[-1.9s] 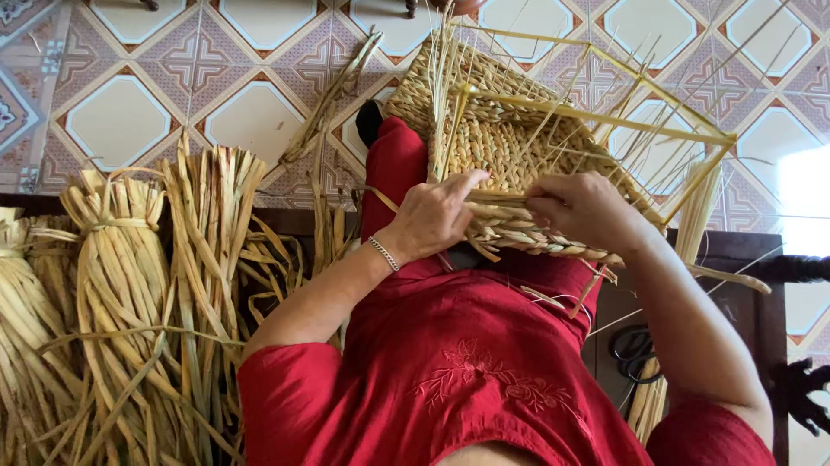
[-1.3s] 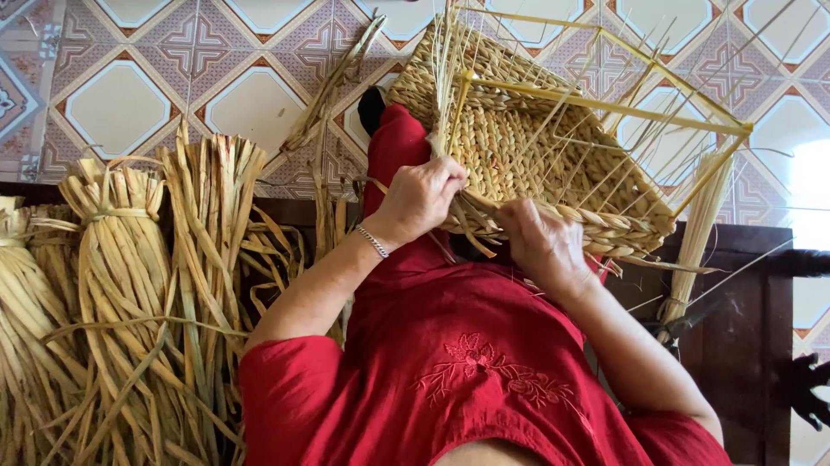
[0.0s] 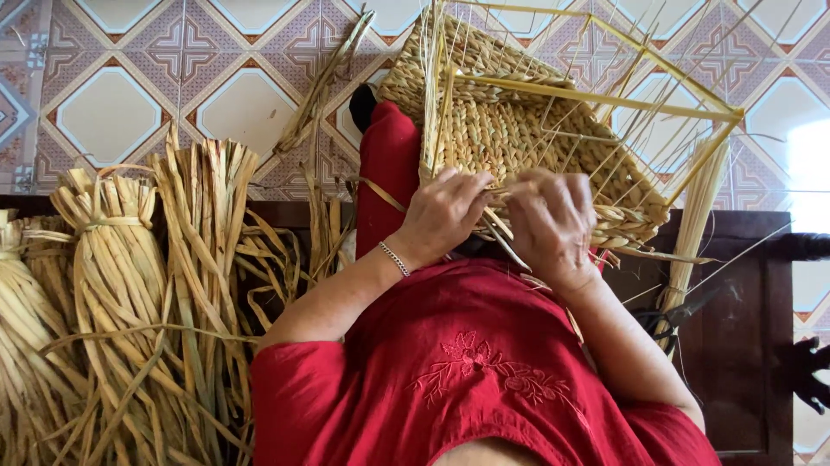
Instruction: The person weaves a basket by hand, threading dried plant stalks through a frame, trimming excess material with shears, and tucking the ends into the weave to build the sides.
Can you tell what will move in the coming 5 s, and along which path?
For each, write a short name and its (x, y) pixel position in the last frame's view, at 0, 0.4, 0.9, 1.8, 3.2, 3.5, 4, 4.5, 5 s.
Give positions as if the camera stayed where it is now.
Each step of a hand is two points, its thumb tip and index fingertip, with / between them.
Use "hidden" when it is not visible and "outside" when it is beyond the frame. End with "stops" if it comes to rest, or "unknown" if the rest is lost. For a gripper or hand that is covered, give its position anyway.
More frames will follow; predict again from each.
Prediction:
woven basket with yellow frame: (542, 153) (544, 155) (515, 158) (496, 157) (533, 162) (540, 159) stops
pale dried plant stalk: hidden hidden hidden (313, 203) hidden (654, 247) (617, 244) (616, 244) (629, 251)
left hand: (486, 196)/(488, 175) (471, 215)/(464, 205) (481, 178)/(487, 153) (317, 208)/(315, 215) (462, 208)/(463, 179) (465, 211)/(465, 206) (462, 223)/(460, 220) (475, 187)/(484, 161) (470, 216)/(496, 194)
right hand: (511, 195)/(511, 187) (486, 201)/(495, 199) (492, 201)/(503, 212) (501, 204)/(513, 216) (723, 252)/(724, 238) (531, 222)/(541, 204) (481, 214)/(492, 215) (480, 258)/(503, 233) (533, 230)/(537, 219)

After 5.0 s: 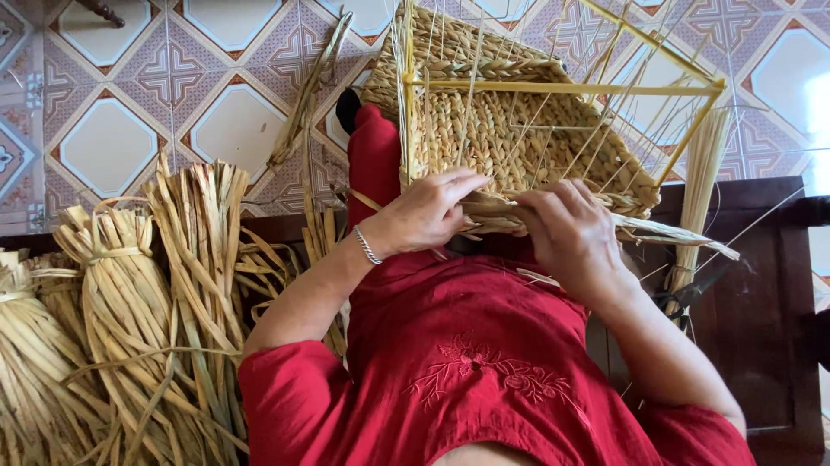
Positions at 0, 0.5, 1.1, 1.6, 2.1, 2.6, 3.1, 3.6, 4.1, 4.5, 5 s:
pale dried plant stalk: (622, 224) (653, 227) (619, 230) (634, 219) (582, 214) (555, 190) (587, 195) (627, 225) (627, 225) (597, 214) (567, 240)
left hand: (460, 204)/(483, 180) (485, 200)/(486, 181) (479, 184)/(469, 184) (480, 181)/(492, 163) (489, 211)/(509, 180) (511, 217)/(503, 189) (490, 206)/(483, 204) (505, 178)/(500, 162) (494, 193)/(516, 178) (509, 207)/(519, 187) (510, 179)/(503, 174)
right hand: (521, 212)/(523, 201) (525, 188)/(527, 182) (514, 212)/(533, 211) (543, 220)/(544, 204) (557, 218)/(562, 200) (560, 191)/(557, 180) (527, 185)/(554, 181) (599, 217)/(611, 214) (556, 240)/(558, 227) (580, 196)/(570, 194) (531, 202)/(531, 188)

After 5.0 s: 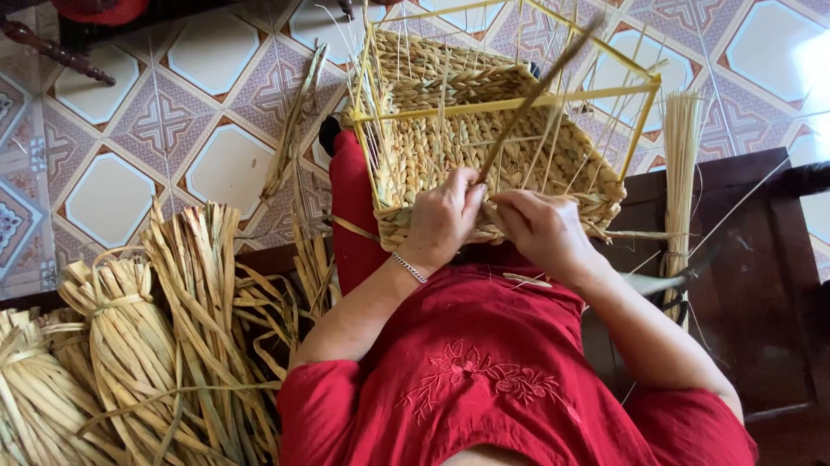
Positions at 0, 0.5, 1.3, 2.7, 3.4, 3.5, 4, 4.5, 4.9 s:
woven basket with yellow frame: (480, 153) (478, 150) (480, 150) (464, 164) (458, 155) stops
pale dried plant stalk: (545, 239) (488, 142) (490, 164) hidden hidden hidden hidden hidden hidden
long tan dried plant stalk: hidden hidden hidden (216, 297) (239, 255) (270, 251) (430, 271) (506, 254) (502, 263)
left hand: (482, 186)/(475, 182) (488, 202)/(485, 197) (364, 169)/(365, 182) (239, 290)/(215, 281) (241, 264)/(233, 267) (272, 261)/(262, 259) (428, 274)/(421, 266) (515, 250)/(513, 234) (509, 242)/(504, 237)
right hand: (504, 207)/(502, 193) (505, 181)/(503, 157) (511, 182)/(510, 182) (600, 199)/(610, 198) (677, 222)/(698, 211) (641, 228)/(650, 222) (495, 233)/(483, 223) (689, 239)/(683, 228) (634, 296)/(654, 302)

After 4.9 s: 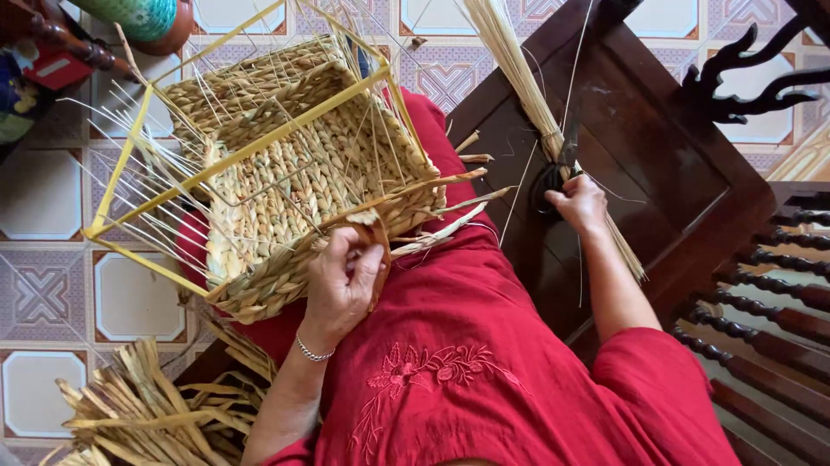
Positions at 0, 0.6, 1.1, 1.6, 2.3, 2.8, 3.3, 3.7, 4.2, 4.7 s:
woven basket with yellow frame: (298, 181) (298, 181) (298, 181) (298, 181) (298, 181) (298, 181) (298, 181) (298, 181) (298, 181) (280, 175)
black shears: (564, 162) (579, 153) (371, 259) (360, 285) (373, 276) (391, 262) (535, 160) (517, 185) (337, 336) (337, 336)
long tan dried plant stalk: (380, 265) (377, 268) (388, 271) (391, 274) (398, 280) (410, 281) (350, 291) (338, 313) (415, 242) hidden
left hand: (375, 243)/(368, 240) (357, 228)/(356, 225) (348, 221)/(354, 215) (347, 223)/(355, 216) (351, 217)/(358, 215) (385, 225)/(387, 225) (390, 240)/(379, 236) (410, 244)/(408, 228) (391, 244)/(385, 230) (307, 222)/(299, 209)
right hand: (549, 194)/(568, 189) (573, 175)/(592, 147) (437, 284)/(432, 201) (434, 304)/(418, 215) (432, 282)/(421, 221) (440, 270)/(436, 219) (542, 174)/(562, 155) (535, 188)/(552, 173) (498, 174)/(485, 170) unknown

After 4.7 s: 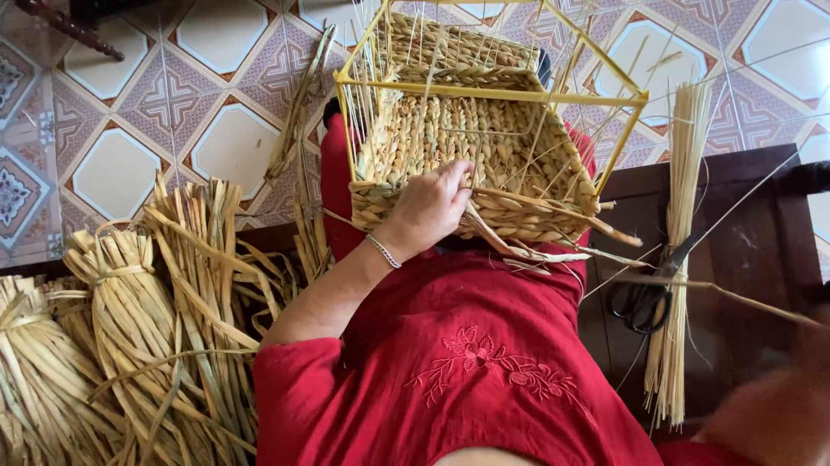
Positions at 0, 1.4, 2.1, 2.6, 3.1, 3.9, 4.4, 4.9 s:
long tan dried plant stalk: hidden (606, 258) (613, 241) (629, 231) (564, 291) (589, 263) (614, 239) (651, 232)
left hand: (467, 189)/(468, 175) (468, 192)/(482, 172) (497, 186)/(499, 170) (491, 201)/(502, 186) (514, 215)/(502, 199) (504, 188)/(506, 164) (505, 199)/(520, 183) (528, 230)/(512, 208)

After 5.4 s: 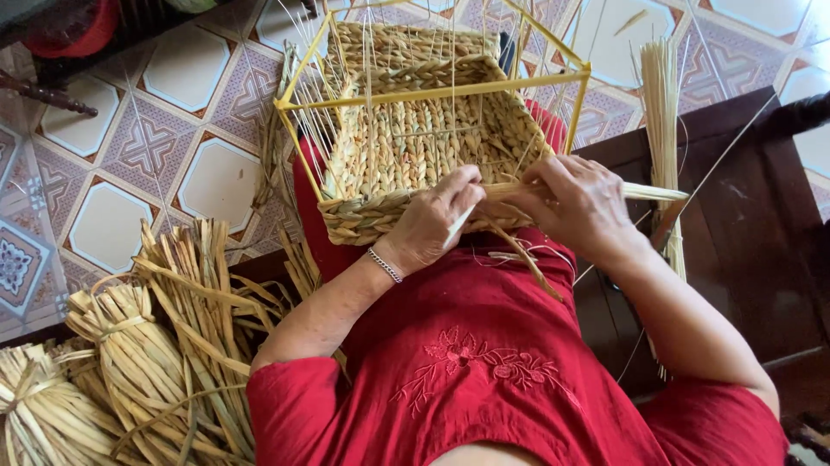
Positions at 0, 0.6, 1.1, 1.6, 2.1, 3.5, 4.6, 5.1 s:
woven basket with yellow frame: (431, 142) (429, 143) (428, 147) (426, 148) (427, 145) (419, 142) (411, 143) (412, 136)
long tan dried plant stalk: (610, 190) (584, 211) (588, 209) (616, 200) (591, 245) (585, 221) (641, 196) (636, 205)
left hand: (477, 204)/(478, 194) (491, 176)/(486, 133) (497, 184)/(502, 164) (509, 228)/(509, 200) (504, 211)/(501, 193) (498, 198)/(517, 170) (503, 190)/(496, 188) (516, 169)/(525, 135)
right hand: (515, 190)/(533, 177) (513, 206)/(537, 198) (521, 231)/(533, 217) (534, 209)/(529, 186) (533, 195)/(545, 176) (563, 233)/(579, 210) (527, 188)/(559, 187) (551, 232)/(564, 204)

